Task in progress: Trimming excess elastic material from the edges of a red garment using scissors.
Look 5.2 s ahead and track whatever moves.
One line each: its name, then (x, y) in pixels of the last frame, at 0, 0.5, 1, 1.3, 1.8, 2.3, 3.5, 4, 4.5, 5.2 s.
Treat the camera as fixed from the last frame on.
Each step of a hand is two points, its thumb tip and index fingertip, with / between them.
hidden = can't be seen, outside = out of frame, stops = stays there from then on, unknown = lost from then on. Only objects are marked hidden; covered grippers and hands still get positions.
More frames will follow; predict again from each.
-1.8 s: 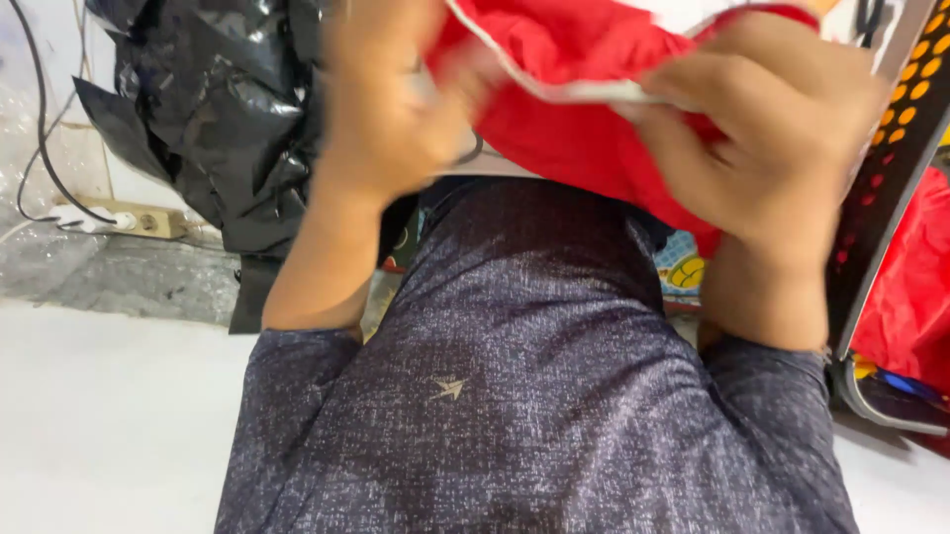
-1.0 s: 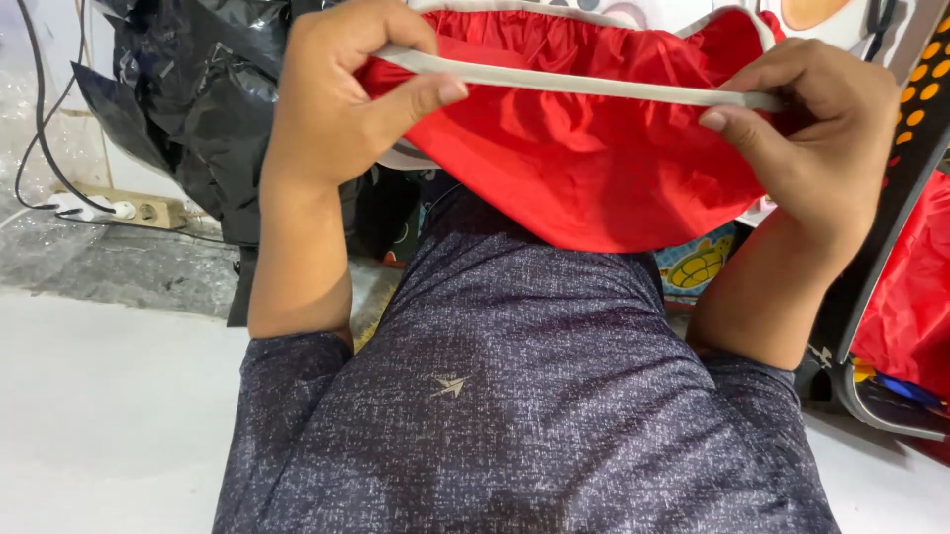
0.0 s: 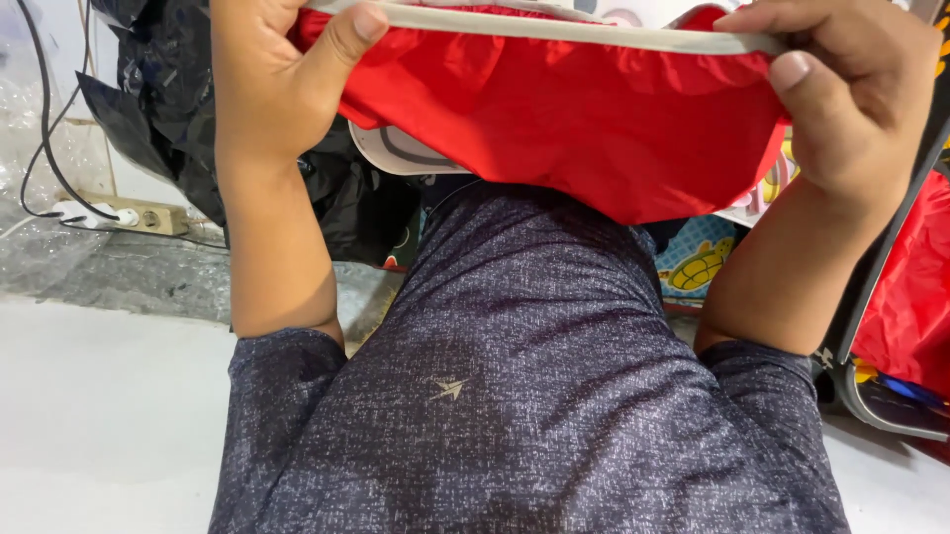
red garment with white elastic trim: (564, 107) (516, 103) (539, 87) (538, 100) (458, 75) (561, 104) (438, 80) stops
pink-handled scissors: (763, 190) (763, 190) (763, 190) (763, 190) (763, 190) (757, 112) (658, 136) (625, 144) (621, 141) (634, 143)
left hand: (377, 16)/outside (337, 40)/(318, 69) (404, 101)/(392, 78) (570, 159)/(574, 65) (615, 104)/(603, 79) (596, 81)/(574, 36) (573, 75)/(574, 60) (576, 79)/(580, 66) (575, 82)/(574, 71) (573, 81)/(574, 59)
right hand: (778, 63)/(748, 15) (727, 61)/(733, 107) (676, 106)/(704, 146) (654, 102)/(691, 130) (604, 98)/(631, 94) (748, 166)/(777, 157) (605, 255)/(643, 178) (595, 225)/(641, 181) (594, 222)/(636, 187) (595, 221)/(647, 189)

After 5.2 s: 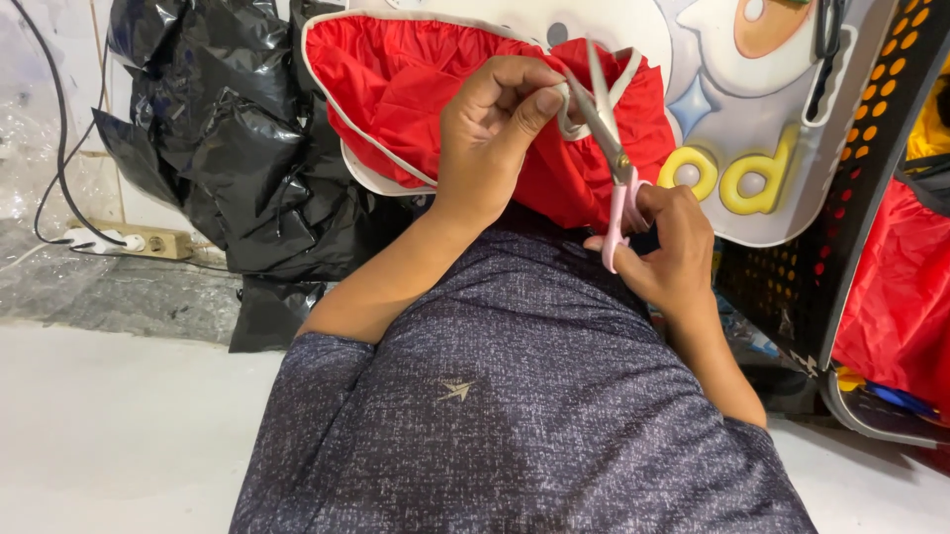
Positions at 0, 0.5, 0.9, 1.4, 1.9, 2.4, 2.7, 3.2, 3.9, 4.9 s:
pink-handled scissors: (620, 163) (614, 160) (691, 143) (610, 160) (668, 157) (633, 168) (632, 166) (629, 167) (657, 168) (639, 161)
left hand: (558, 107)/(559, 87) (564, 115)/(565, 91) (551, 103)/(550, 80) (566, 127)/(552, 104) (563, 126)/(557, 90) (560, 127)/(549, 84) (556, 129)/(545, 90) (555, 129)/(544, 93) (553, 124)/(540, 91) (561, 132)/(547, 96)
right hand: (585, 237)/(634, 206) (594, 225)/(629, 210) (633, 211)/(678, 194) (594, 235)/(623, 212) (634, 214)/(671, 199) (629, 217)/(663, 203) (645, 217)/(663, 202) (632, 219)/(658, 204) (621, 225)/(668, 204) (636, 208)/(667, 201)

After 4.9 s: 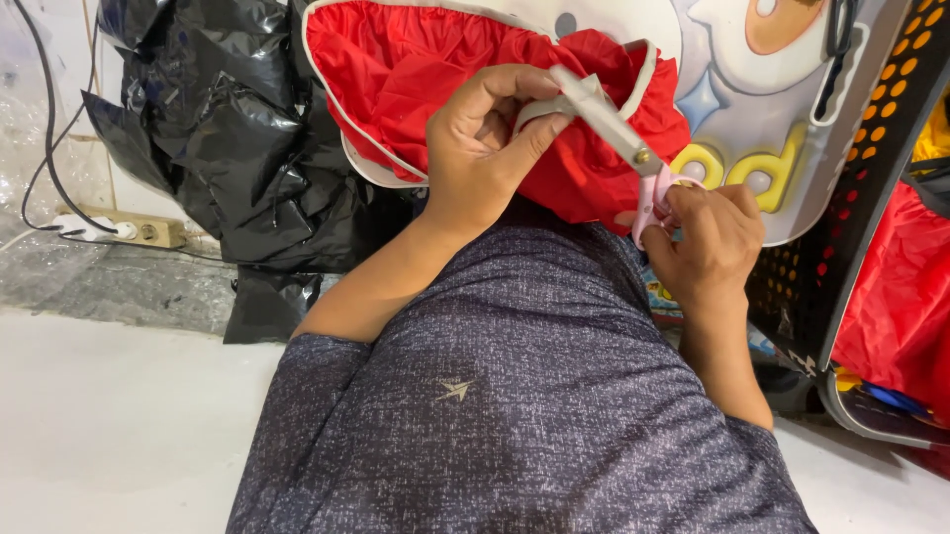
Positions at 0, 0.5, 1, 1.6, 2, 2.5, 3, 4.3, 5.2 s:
red garment with white elastic trim: (427, 89) (428, 89) (429, 89) (421, 92) (421, 95) (428, 91) (437, 91) (571, 136) (593, 143)
pink-handled scissors: (643, 157) (635, 168) (638, 165) (731, 134) (769, 123) (765, 124) (773, 88) stops
left hand: (565, 127)/(552, 90) (562, 129)/(553, 88) (560, 134)/(552, 98) (551, 123)/(538, 93) (542, 117)/(536, 95) (545, 122)/(527, 107) (565, 144)/(546, 124) (479, 84)/(483, 69) (479, 94)/(450, 125)
right hand: (637, 205)/(669, 199) (629, 214)/(668, 199) (655, 208)/(674, 197) (686, 194)/(731, 184) (746, 196)/(781, 183) (748, 195)/(770, 182) (651, 166)/(682, 127) (806, 98)/(809, 129) (898, 146)/(858, 177)

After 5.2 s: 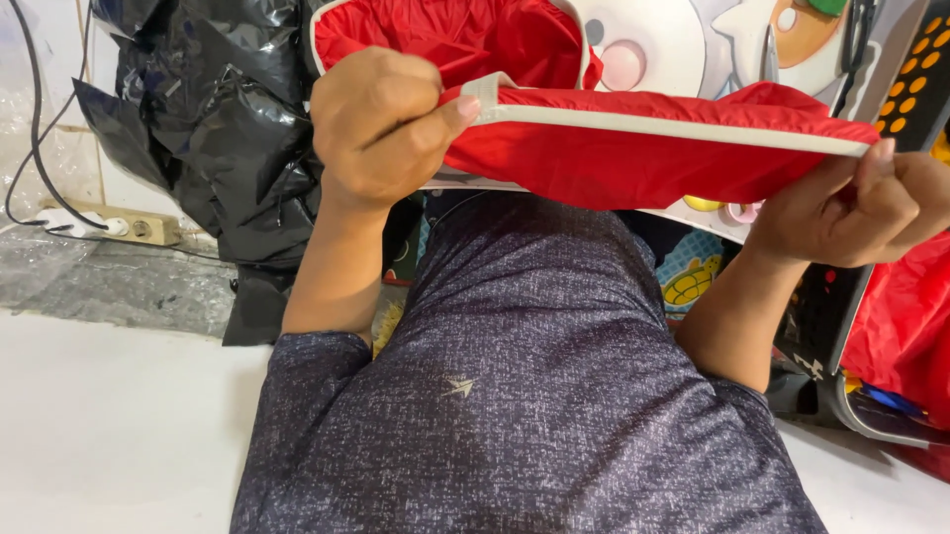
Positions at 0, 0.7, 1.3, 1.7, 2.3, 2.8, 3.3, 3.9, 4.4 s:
red garment with white elastic trim: (594, 133) (580, 135) (576, 154) (551, 146) (525, 126) (539, 125) (616, 91) (581, 103) (557, 116)
left hand: (479, 83)/(450, 114) (448, 70)/(438, 63) (606, 117)/(616, 8) (571, 110)/(560, 110) (454, 65)/(458, 68) (463, 64)/(467, 73) (486, 3)/(499, 3) (379, 20)/(361, 46) (425, 57)/(422, 75)
right hand: (899, 135)/(859, 166) (833, 104)/(835, 118) (642, 120)/(658, 116) (678, 138)/(680, 137) (702, 139)/(704, 127) (733, 102)/(734, 89) unknown

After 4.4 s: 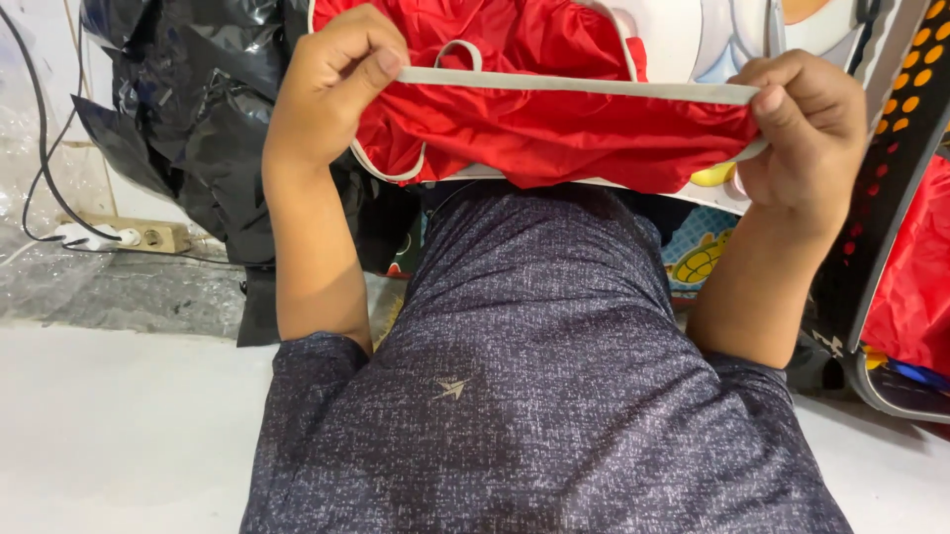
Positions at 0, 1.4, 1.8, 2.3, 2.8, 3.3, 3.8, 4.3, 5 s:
red garment with white elastic trim: (542, 107) (643, 117) (575, 118) (555, 126) (514, 120) (556, 120) (567, 152) (563, 120) (565, 117)
pink-handled scissors: (773, 44) (773, 44) (773, 44) (773, 44) (773, 44) (773, 44) (773, 44) (777, 93) (772, 91)
left hand: (402, 55)/(400, 73) (509, 32)/outside (368, 34)/(362, 25) (271, 50)/(270, 40) (184, 38)/outside (490, 85)/(497, 16) (593, 139)/(586, 124) (550, 117)/(549, 110) (579, 144)/(583, 116)
right hand: (769, 89)/(755, 99) (915, 120)/(850, 83) (730, 85)/(726, 75) (728, 85)/(732, 68) (709, 73)/(711, 52) (631, 93)/(624, 76) (627, 100)/(646, 81) (782, 149)/(802, 168) (754, 171)/(767, 164)

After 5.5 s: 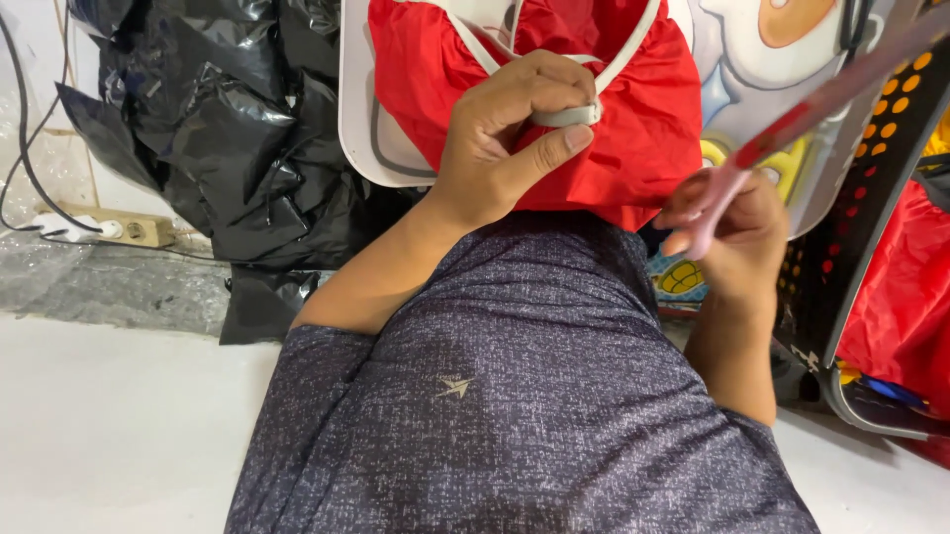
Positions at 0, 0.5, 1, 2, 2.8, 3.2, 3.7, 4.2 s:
red garment with white elastic trim: (579, 111) (543, 96) (544, 94) (549, 95) (560, 120) (550, 100) (535, 105) (546, 110)
pink-handled scissors: (750, 153) (633, 164) (627, 165) (649, 170) (801, 102) (808, 108) stops
left hand: (591, 141)/(590, 123) (587, 142)/(585, 125) (581, 142)/(585, 130) (586, 150)/(591, 138) (540, 120)/(552, 108) (563, 139)/(569, 129) (525, 115)/(516, 135) (535, 122)/(516, 133)
right hand: (667, 249)/(710, 196) (599, 220)/(653, 191) (589, 206)/(649, 205) (630, 204)/(663, 211) (780, 162)/(804, 157) (579, 156)/(603, 128) (672, 106)/(676, 148) (678, 114)/(683, 163)

